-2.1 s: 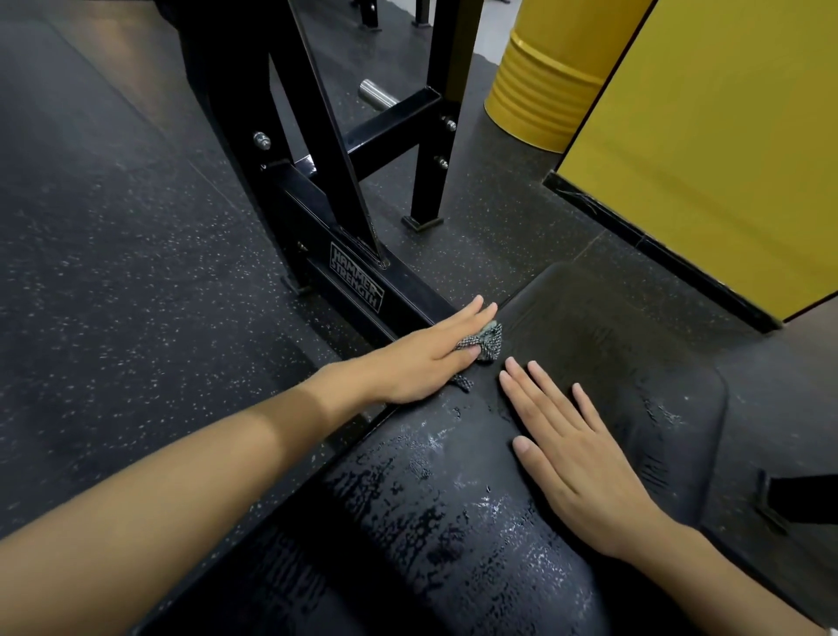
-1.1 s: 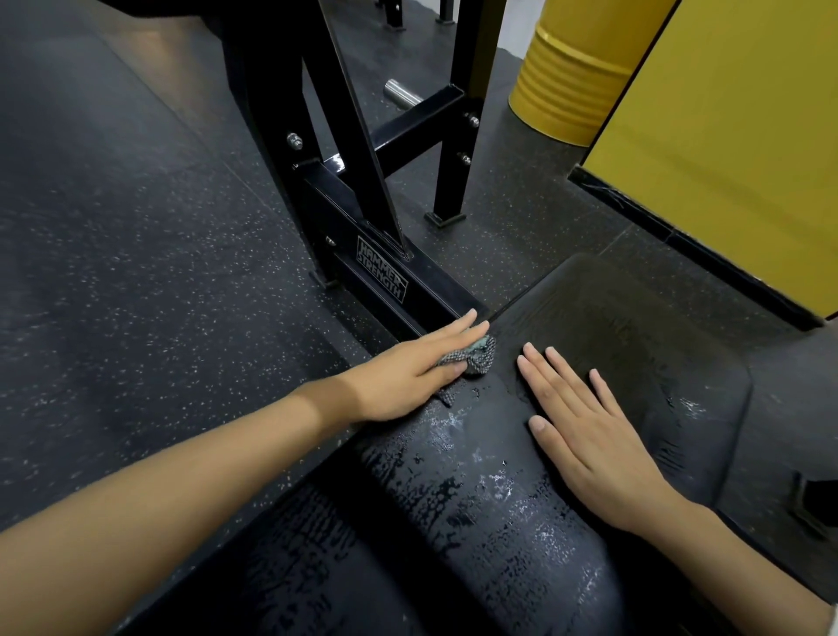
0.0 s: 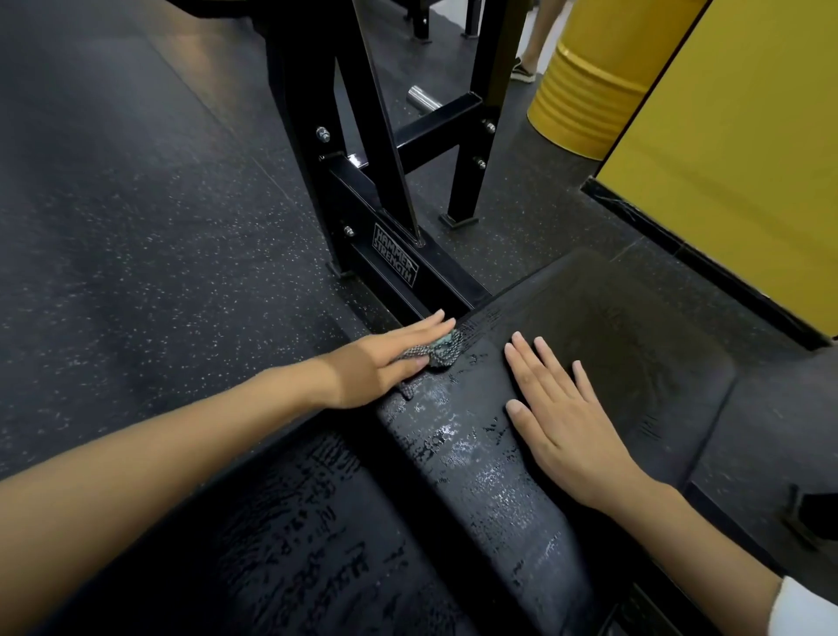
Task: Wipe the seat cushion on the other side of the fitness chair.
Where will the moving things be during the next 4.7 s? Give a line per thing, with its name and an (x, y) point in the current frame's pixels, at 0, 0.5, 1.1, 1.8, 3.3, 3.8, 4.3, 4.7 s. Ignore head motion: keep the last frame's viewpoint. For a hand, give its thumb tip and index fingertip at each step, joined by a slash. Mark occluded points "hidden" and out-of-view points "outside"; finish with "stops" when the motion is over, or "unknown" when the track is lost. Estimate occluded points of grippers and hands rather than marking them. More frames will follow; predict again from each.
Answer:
green and gray cleaning towel: (439, 350) (447, 341) (352, 407) (390, 379) (289, 443) (227, 482) (315, 422) (204, 491)
left hand: (423, 360)/(457, 318) (432, 352)/(458, 313) (340, 424)/(373, 365) (373, 393)/(403, 349) (272, 460)/(316, 399) (199, 508)/(253, 441) (284, 459)/(325, 402) (173, 524)/(237, 453)
right hand: (514, 400)/(506, 341) (463, 461)/(459, 394) (466, 459)/(459, 391) (468, 459)/(454, 391) (464, 460)/(453, 389) (330, 565)/(329, 469) stops

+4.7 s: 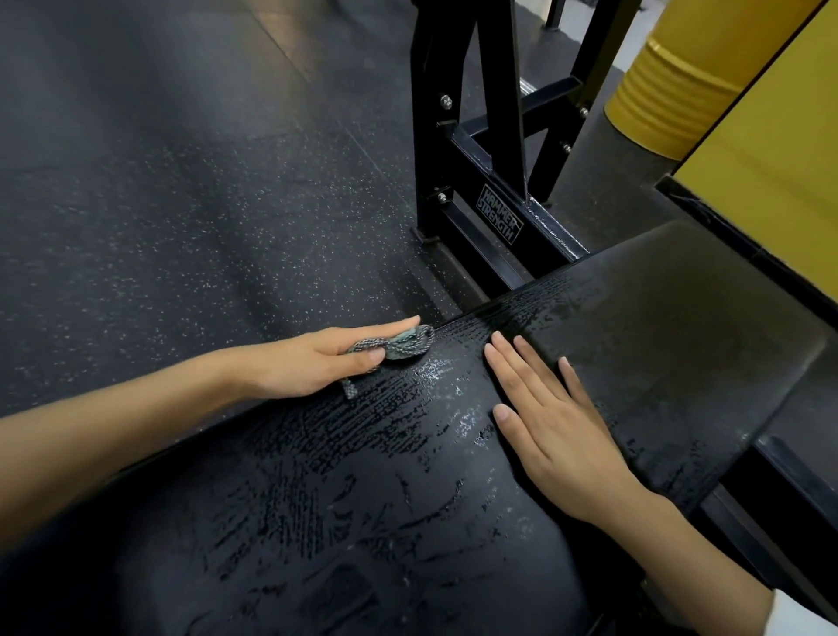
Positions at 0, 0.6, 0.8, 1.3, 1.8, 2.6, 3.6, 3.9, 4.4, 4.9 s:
green and gray cleaning towel: (401, 344) (432, 331) (437, 329) (434, 330) (392, 345) (376, 352) (377, 354) (381, 350) (358, 367) (314, 385)
left hand: (385, 358)/(419, 323) (419, 345)/(451, 313) (424, 341)/(452, 309) (425, 345)/(451, 315) (384, 361)/(414, 329) (371, 368)/(399, 336) (367, 368)/(395, 331) (374, 363)/(403, 330) (339, 387)/(379, 340) (300, 397)/(342, 351)
right hand: (500, 401)/(488, 341) (501, 401)/(487, 341) (501, 402)/(487, 340) (502, 405)/(490, 342) (498, 405)/(486, 346) (445, 452)/(452, 385) stops

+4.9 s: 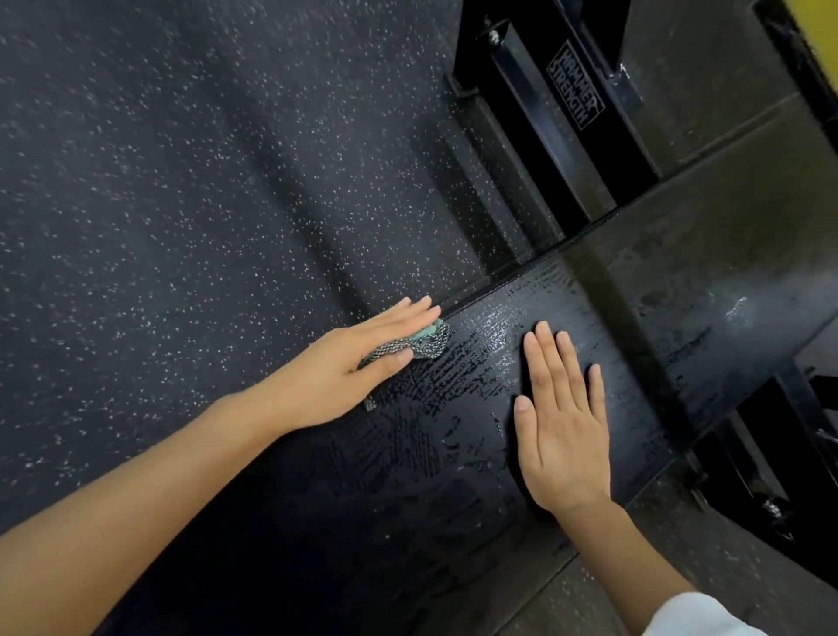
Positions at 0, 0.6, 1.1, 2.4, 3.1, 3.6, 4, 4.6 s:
green and gray cleaning towel: (419, 342) (421, 335) (334, 386) (249, 438) (338, 385) (222, 456) (301, 406) (154, 496)
left hand: (410, 355)/(440, 306) (402, 347)/(436, 304) (316, 401)/(350, 354) (229, 459)/(266, 399) (314, 398)/(349, 349) (198, 477)/(239, 413) (286, 419)/(322, 364) (125, 518)/(173, 457)
right hand: (525, 394)/(531, 334) (525, 394)/(532, 335) (423, 443)/(436, 375) (388, 462)/(400, 392) stops

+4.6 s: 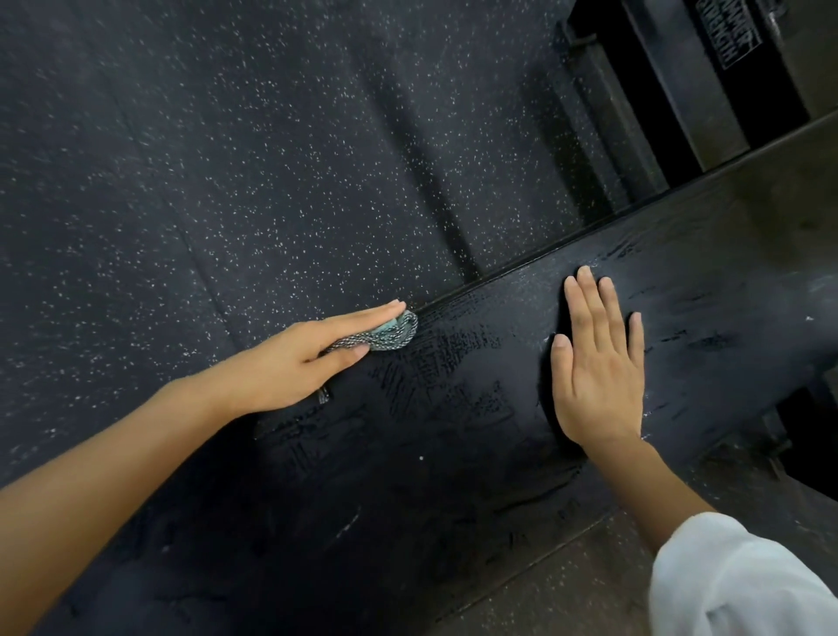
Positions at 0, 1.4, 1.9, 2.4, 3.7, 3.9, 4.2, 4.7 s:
green and gray cleaning towel: (386, 334) (387, 331) (414, 317) (389, 331) (299, 374) (247, 399) (244, 401) (329, 361)
left hand: (363, 350)/(403, 305) (367, 345)/(402, 302) (397, 323)/(431, 284) (365, 346)/(402, 300) (279, 387)/(311, 343) (224, 416)/(259, 369) (226, 413)/(256, 366) (306, 372)/(339, 326)
right hand: (567, 335)/(576, 277) (417, 407)/(438, 347) (419, 404)/(440, 343) (421, 402)/(442, 341) (420, 403)/(440, 343) (419, 405)/(440, 342) (397, 412)/(428, 355) (297, 475)/(333, 414)

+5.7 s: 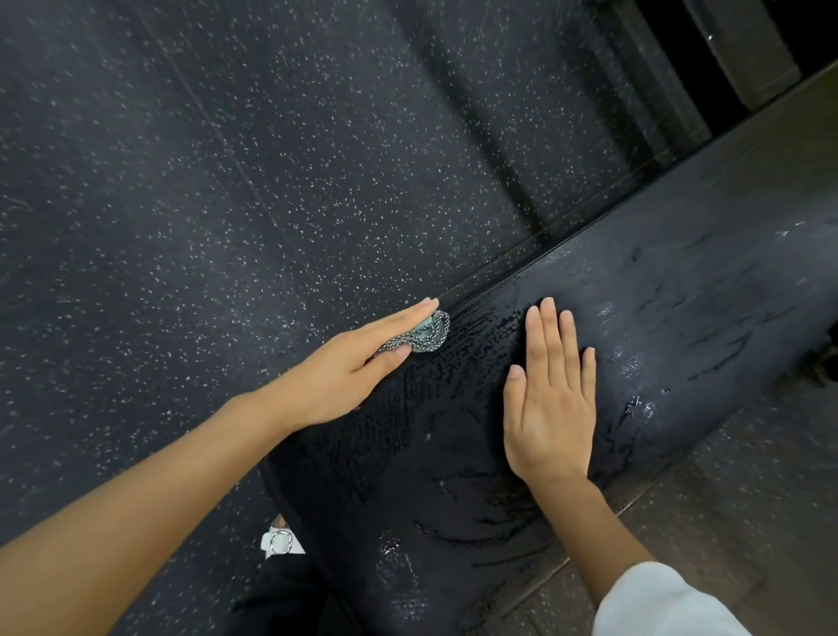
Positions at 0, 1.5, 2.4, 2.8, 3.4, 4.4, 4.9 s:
green and gray cleaning towel: (423, 334) (374, 364) (342, 391) (370, 364) (316, 409) (338, 567) outside
left hand: (404, 349)/(437, 302) (358, 376)/(387, 328) (321, 410)/(347, 357) (358, 376)/(387, 326) (296, 430)/(320, 379) (328, 591)/(355, 531) outside
right hand: (521, 362)/(538, 309) (519, 366)/(540, 308) (411, 455)/(439, 396) (412, 454)/(441, 395) (412, 454)/(439, 392) (381, 570)/(398, 493) outside

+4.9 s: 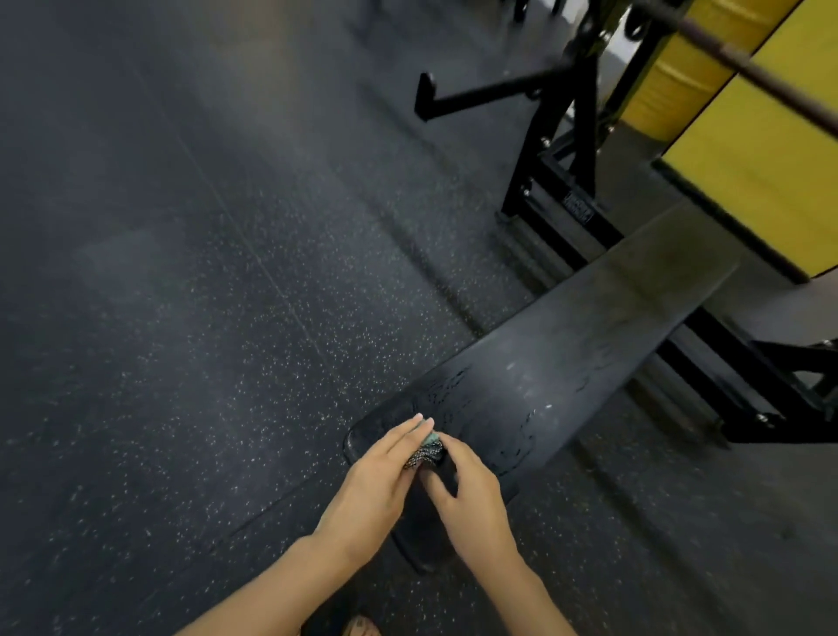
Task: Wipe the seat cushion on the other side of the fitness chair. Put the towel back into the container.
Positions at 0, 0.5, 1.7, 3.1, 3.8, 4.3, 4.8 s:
green and gray cleaning towel: (426, 451) (574, 261) hidden hidden outside outside outside
left hand: (412, 461)/(435, 415) (590, 298)/(640, 202) unknown
right hand: (423, 468)/(426, 427) (608, 302)/(607, 252) unknown

